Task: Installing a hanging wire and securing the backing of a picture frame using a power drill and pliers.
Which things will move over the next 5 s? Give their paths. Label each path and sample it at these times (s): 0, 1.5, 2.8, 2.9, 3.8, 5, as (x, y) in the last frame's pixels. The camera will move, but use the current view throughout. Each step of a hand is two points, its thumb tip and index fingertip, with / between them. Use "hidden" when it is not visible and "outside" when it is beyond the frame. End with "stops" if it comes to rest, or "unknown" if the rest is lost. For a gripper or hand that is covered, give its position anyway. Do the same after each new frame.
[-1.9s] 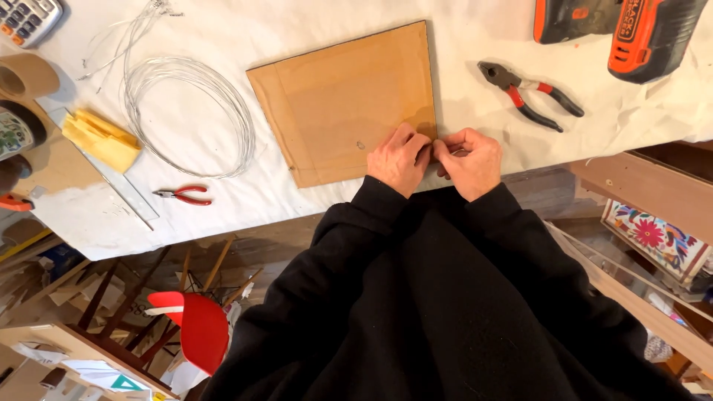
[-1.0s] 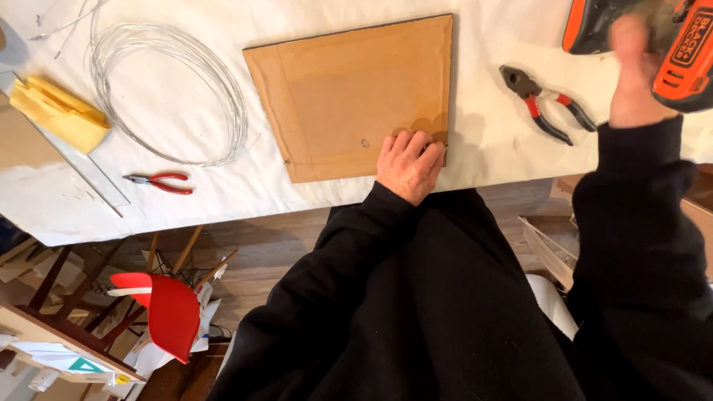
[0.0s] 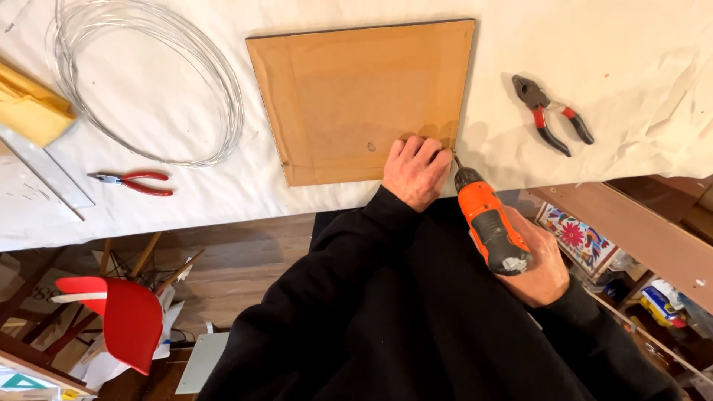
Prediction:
orange and black cordless drill: (491, 223) (481, 216) (478, 215) (480, 214) stops

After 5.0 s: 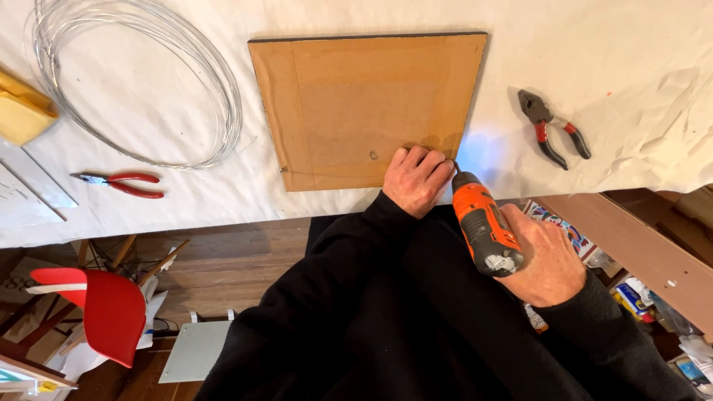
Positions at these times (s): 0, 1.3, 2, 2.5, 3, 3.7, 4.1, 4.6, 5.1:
picture frame with brown backing and hanging wire: (367, 111) (367, 111) (367, 111) (367, 111) (367, 111) (379, 104) (349, 110) (343, 107) (341, 102)
orange and black cordless drill: (486, 226) (489, 226) (492, 224) (494, 224) (494, 237) (404, 224) (367, 204) (374, 195) (367, 195)
left hand: (451, 169)/(451, 163) (444, 180)/(452, 161) (443, 179)/(453, 162) (444, 182)/(452, 161) (442, 178)/(452, 161) (335, 162)/(279, 147) (323, 153)/(276, 141) (324, 153)/(277, 138) (323, 148)/(278, 135)
right hand: (485, 249)/(494, 219) (491, 242)/(501, 215) (501, 240)/(505, 210) (500, 241)/(512, 216) (501, 253)/(504, 221) (406, 244)/(391, 215) (365, 223)/(350, 192) (377, 217)/(362, 181) (375, 210)/(361, 182)

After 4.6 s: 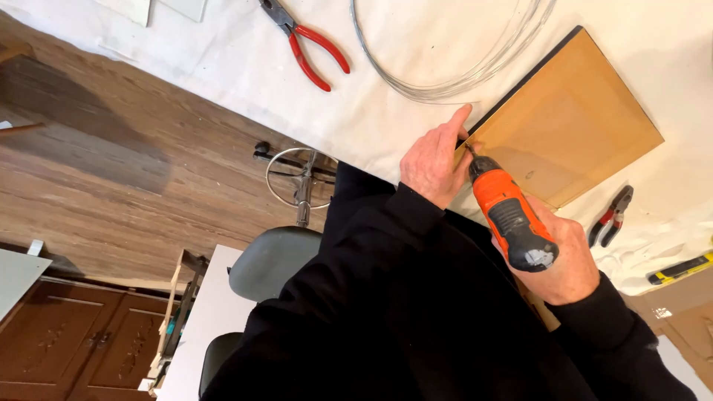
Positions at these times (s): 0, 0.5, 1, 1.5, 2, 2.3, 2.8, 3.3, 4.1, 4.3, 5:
picture frame with brown backing and hanging wire: (560, 128) (564, 123) (570, 120) (571, 115) (565, 112) (564, 112) (565, 122) (563, 160) (556, 171) (556, 171) (547, 155)
orange and black cordless drill: (513, 216) (507, 213) (510, 211) (517, 204) (518, 199) (518, 198) (529, 210) (632, 317) (698, 292) (597, 318) (568, 298)
left hand: (472, 147)/(467, 104) (478, 143)/(470, 102) (480, 142)/(474, 98) (480, 137)/(475, 93) (479, 137)/(470, 90) (481, 133)/(469, 92) (485, 142)/(473, 91) (422, 184)/(449, 145) (477, 262)/(511, 259) (513, 238)/(515, 227) (543, 224)/(539, 218)
right hand: (498, 236)/(508, 197) (506, 231)/(510, 198) (511, 228)/(520, 206) (516, 225)/(528, 200) (510, 218)/(527, 196) (513, 220)/(525, 193) (541, 253)/(540, 199) (594, 311)/(611, 297) (670, 278)/(697, 268) (580, 333)/(590, 308) (551, 314)/(560, 290)

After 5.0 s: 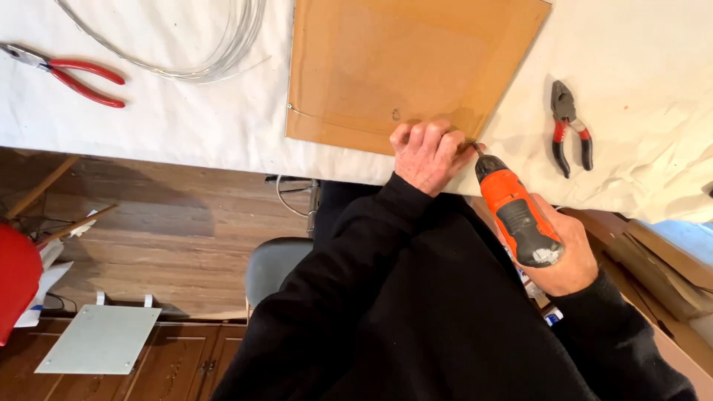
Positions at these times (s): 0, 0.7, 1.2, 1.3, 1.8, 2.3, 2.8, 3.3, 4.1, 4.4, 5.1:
orange and black cordless drill: (517, 214) (513, 203) (517, 202) (517, 203) (513, 205) (544, 211) (709, 92) outside (708, 93) stops
left hand: (475, 142)/(457, 137) (474, 139)/(456, 131) (476, 133)/(457, 128) (476, 133)/(457, 129) (473, 135)/(456, 127) (465, 149)/(451, 126) (438, 170)/(463, 142) (435, 171)/(463, 145) (287, 143)/(286, 116) (292, 143)/(293, 118) (333, 109)/(296, 61)
right hand: (502, 238)/(507, 208) (510, 229)/(517, 200) (511, 227)/(520, 195) (511, 222)/(520, 193) (508, 225)/(519, 194) (541, 249)/(542, 205) (680, 93)/outside (673, 92)/outside (447, 182)/(453, 157) (422, 185)/(432, 156) (444, 134)/(485, 106)

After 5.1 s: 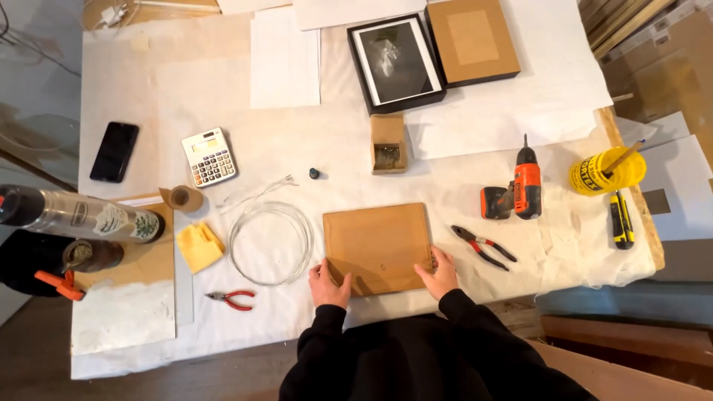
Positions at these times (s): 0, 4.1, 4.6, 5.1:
picture frame with brown backing and hanging wire: (378, 248) outside stops
black picture frame with child portrait and brown backing: (472, 40) (472, 40) (475, 48) outside
left hand: (350, 275)/(325, 258) (432, 235)/(431, 222) (466, 62)/(428, 55) (498, 2)/(450, 0)
right hand: (417, 266)/(431, 244) outside (502, 53)/(511, 48) (539, 4)/outside

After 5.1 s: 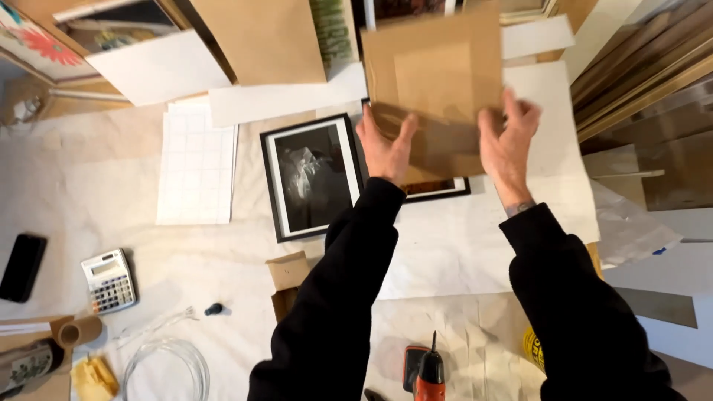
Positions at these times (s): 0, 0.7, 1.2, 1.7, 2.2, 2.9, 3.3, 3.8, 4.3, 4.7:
black picture frame with child portrait and brown backing: (435, 95) (308, 317) outside outside outside outside outside (270, 388) stops
small black stamp: (214, 309) (214, 309) (214, 309) (214, 309) (214, 309) (214, 309) (214, 309) (214, 309) (221, 289) outside
left hand: (415, 119)/(363, 104) (212, 357)/(222, 293) outside outside outside outside outside/(203, 396) (232, 399)/(215, 372) (234, 284)/(225, 277) outside
right hand: (482, 114)/(506, 88) (416, 338)/(423, 301) outside outside outside outside outside outside/(318, 391) outside outside

